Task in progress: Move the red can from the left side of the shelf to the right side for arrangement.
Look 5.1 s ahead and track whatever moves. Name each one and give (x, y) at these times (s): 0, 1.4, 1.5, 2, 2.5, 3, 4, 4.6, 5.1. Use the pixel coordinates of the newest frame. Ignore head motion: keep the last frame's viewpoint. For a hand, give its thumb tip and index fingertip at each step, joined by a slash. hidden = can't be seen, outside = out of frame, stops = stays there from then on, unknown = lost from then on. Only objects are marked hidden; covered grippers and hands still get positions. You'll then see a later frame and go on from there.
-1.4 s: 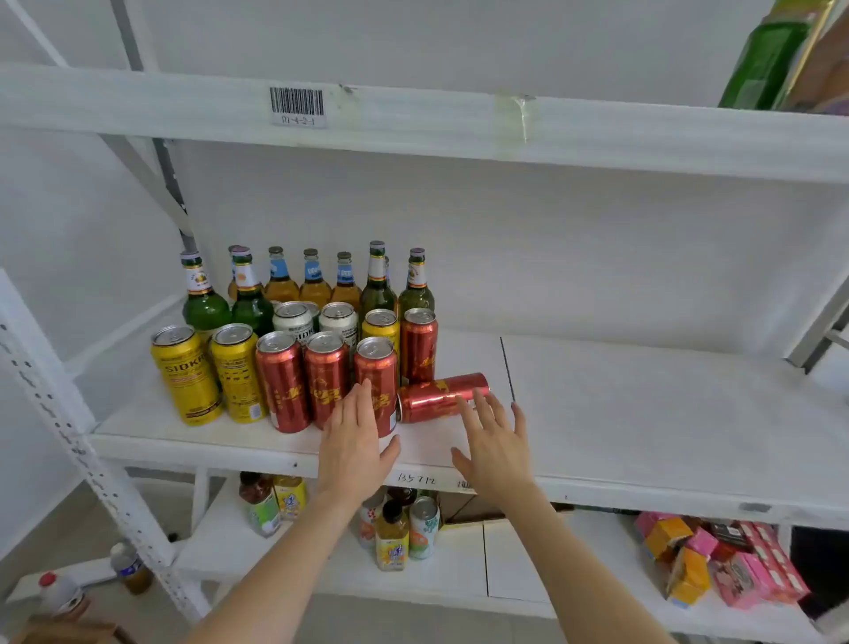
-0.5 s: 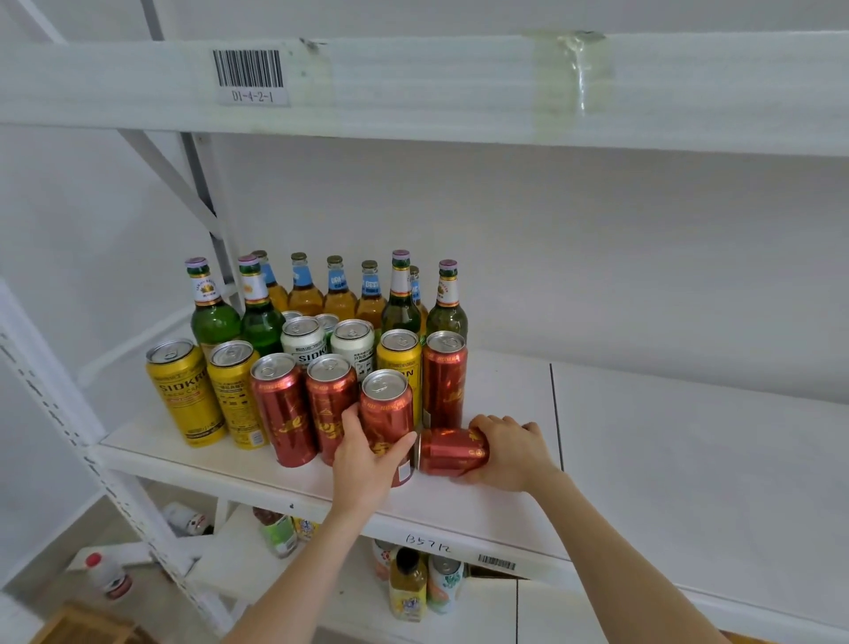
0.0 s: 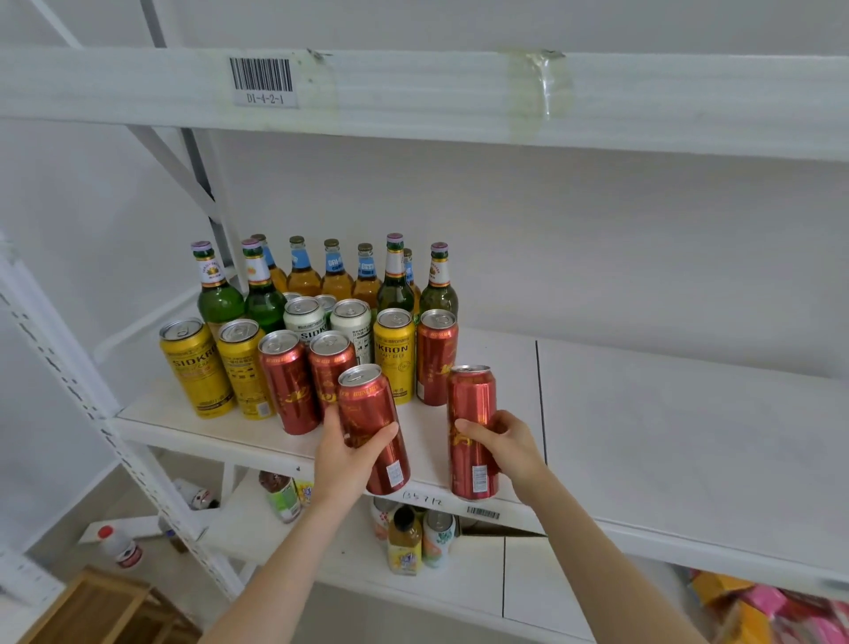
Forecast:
red can: (373, 429) (792, 564) (828, 560) outside outside outside outside outside outside
red can: (472, 432) outside outside outside outside outside outside stops
left hand: (395, 426)/(360, 398) (826, 565)/(729, 495) outside/(765, 496) outside outside outside outside outside outside
right hand: (455, 427)/(472, 421) outside outside outside outside outside outside outside outside

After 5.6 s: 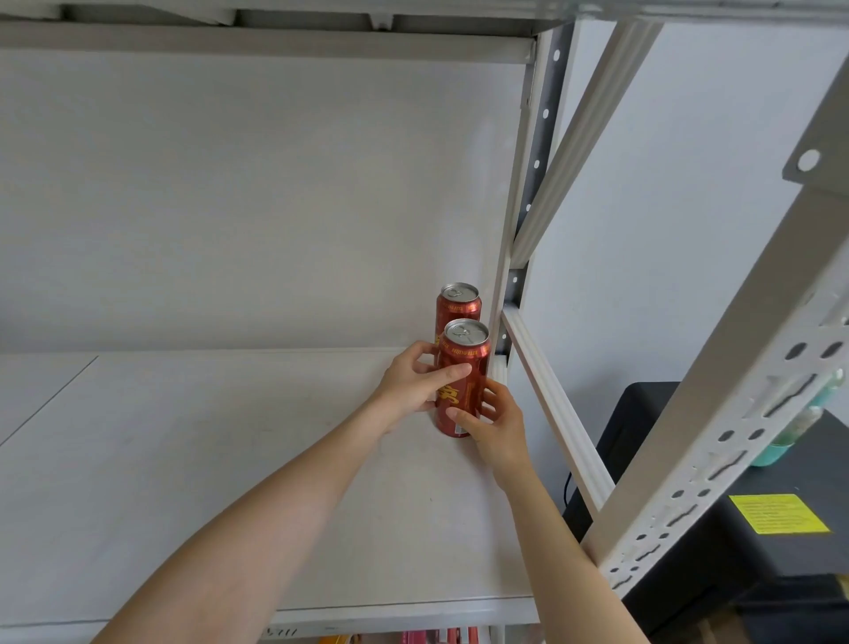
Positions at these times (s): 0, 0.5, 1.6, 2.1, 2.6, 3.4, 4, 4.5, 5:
red can: (460, 378) (460, 364) stops
left hand: (468, 367)/(449, 355) (466, 351)/(448, 343) (278, 523)/(262, 478) outside outside outside outside outside outside
right hand: (450, 406)/(474, 377) (449, 390)/(473, 364) (376, 507)/(405, 446) (118, 643)/(170, 545) outside outside outside outside outside

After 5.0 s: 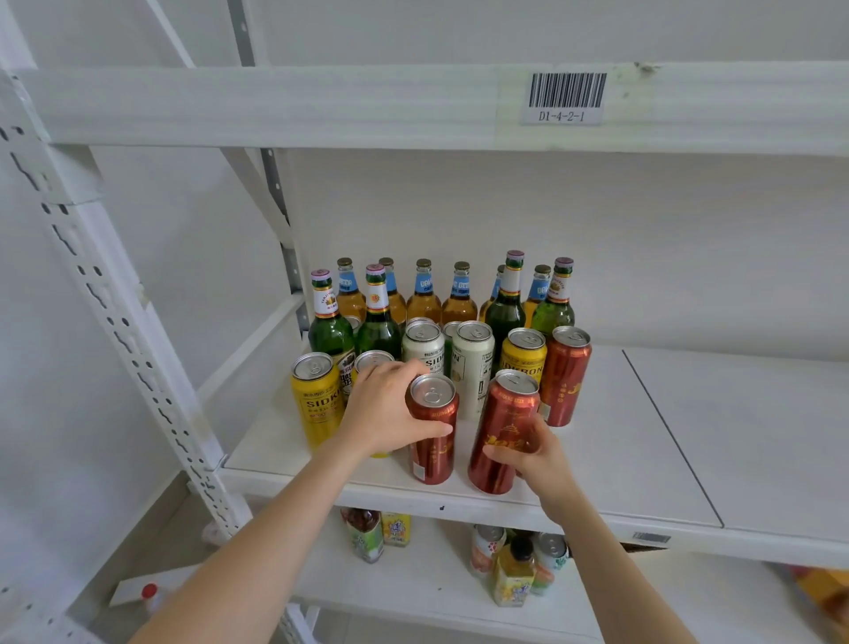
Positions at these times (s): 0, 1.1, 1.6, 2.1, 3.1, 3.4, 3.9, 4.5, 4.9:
red can: (431, 429) (496, 607) (710, 632) outside outside outside outside outside outside
red can: (503, 432) (632, 625) (840, 637) outside outside outside outside outside outside
left hand: (454, 427)/(431, 381) (520, 564)/(478, 513) (777, 596)/(683, 514) outside outside outside outside outside outside
right hand: (483, 453)/(501, 416) outside/(625, 587) outside/(826, 598) outside outside outside outside outside outside

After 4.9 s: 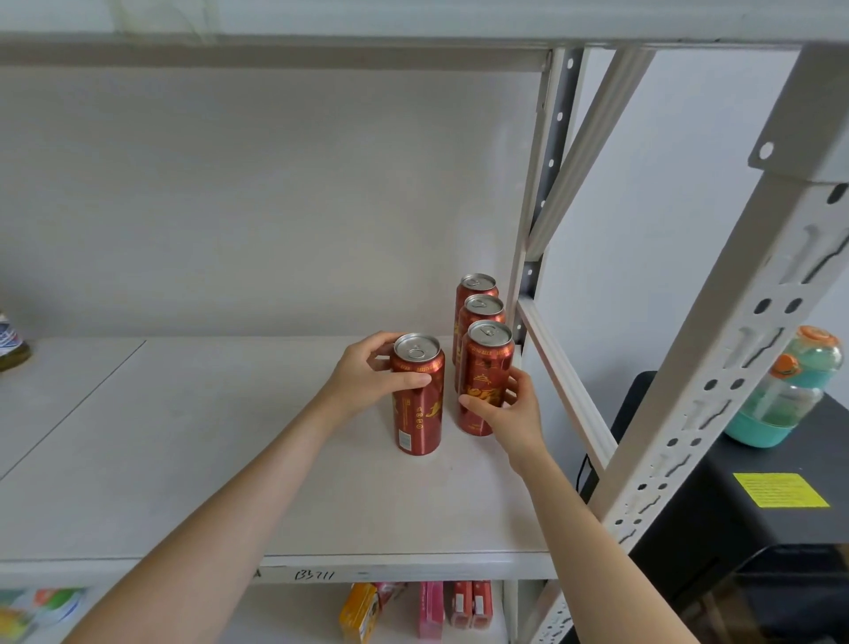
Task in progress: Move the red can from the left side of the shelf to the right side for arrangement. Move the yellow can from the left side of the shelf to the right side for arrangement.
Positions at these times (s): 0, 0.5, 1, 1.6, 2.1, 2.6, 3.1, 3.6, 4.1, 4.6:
red can: (418, 394) (425, 403) (479, 444) (491, 428) (491, 417) stops
red can: (484, 378) (485, 361) stops
left hand: (428, 381)/(417, 343) (429, 389)/(423, 368) (487, 434)/(475, 404) (499, 413)/(477, 400) (499, 401)/(479, 390) (468, 417)/(460, 400) (330, 494)/(329, 458) outside/(132, 586) outside outside
right hand: (462, 396)/(499, 366) (428, 451)/(464, 406) (459, 488)/(489, 443) (472, 467)/(499, 425) (471, 456)/(500, 413) (477, 463)/(516, 435) (432, 531)/(474, 482) outside/(316, 586) outside outside

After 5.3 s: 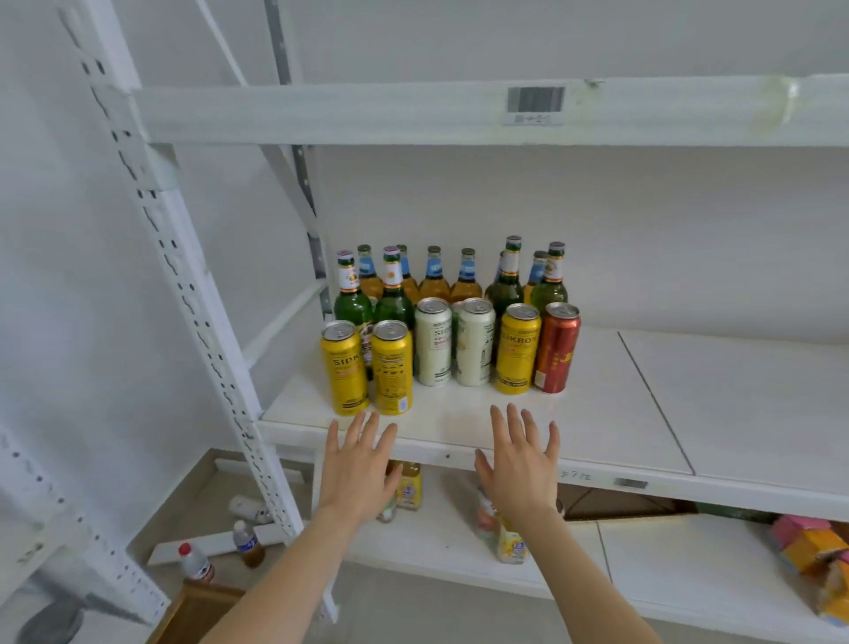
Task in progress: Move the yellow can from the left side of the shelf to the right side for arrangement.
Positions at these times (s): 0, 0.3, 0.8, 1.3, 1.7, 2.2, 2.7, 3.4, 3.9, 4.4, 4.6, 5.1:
yellow can: (345, 368) (345, 368) (344, 367) (345, 370) (333, 391) (327, 441) (421, 462) (609, 466) (750, 441) outside outside outside
yellow can: (391, 368) (391, 368) (390, 366) (386, 364) (387, 388) (408, 451) (526, 477) (801, 511) outside outside outside outside
left hand: (394, 480)/(383, 442) (317, 440)/(310, 406) (343, 380)/(333, 347) (357, 375)/(352, 348) (343, 374)/(338, 365) (336, 415)/(332, 417) (430, 428)/(416, 431) (623, 432)/(599, 434) (776, 411)/(735, 405) outside outside outside
right hand: (479, 464)/(501, 423) (402, 434)/(430, 398) (379, 385)/(407, 367) (374, 384)/(396, 361) (387, 392)/(400, 380) (415, 448)/(427, 439) (520, 470)/(528, 461) (738, 495)/(735, 482) outside outside outside outside

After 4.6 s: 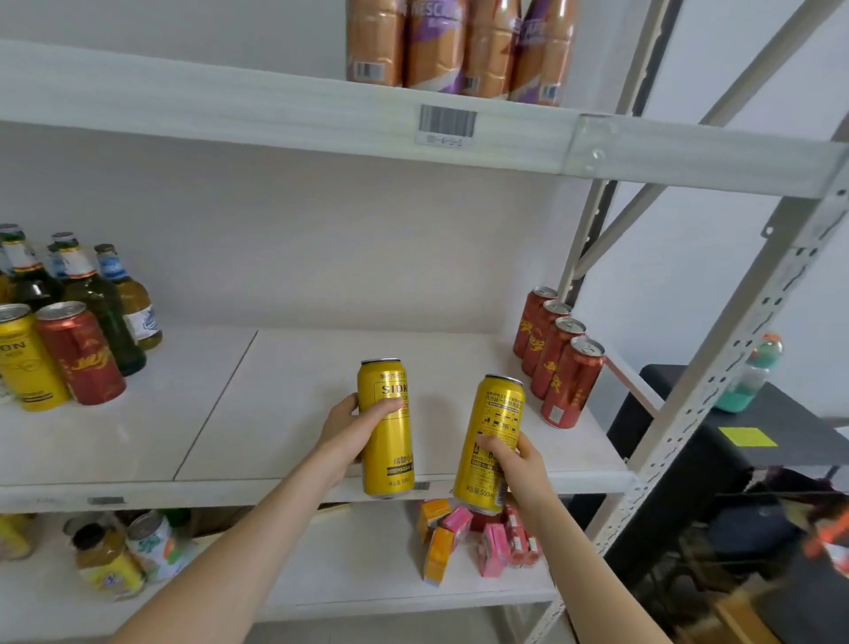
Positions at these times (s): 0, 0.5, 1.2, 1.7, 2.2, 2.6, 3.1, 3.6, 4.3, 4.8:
yellow can: (386, 428) (437, 379) (451, 339) (446, 342) (449, 344) (450, 347) (486, 357) (506, 349) (504, 341) (506, 340)
yellow can: (490, 442) (515, 372) (507, 323) (500, 317) (501, 308) stops
left hand: (399, 397)/(385, 395) (456, 359)/(436, 355) (467, 333)/(447, 325) (462, 342)/(444, 329) (464, 345)/(446, 333) (462, 333)/(447, 335) (500, 341)/(477, 349) (520, 334)/(499, 347) (515, 325)/(498, 339) (510, 328)/(496, 340)
right hand: (477, 440)/(483, 431) (496, 379)/(503, 372) (485, 336)/(498, 326) (476, 333)/(495, 318) (483, 357)/(501, 342) (442, 381)/(452, 350) (474, 386)/(489, 357) (492, 377)/(511, 348) (489, 368)/(507, 341) (492, 368)/(510, 344)

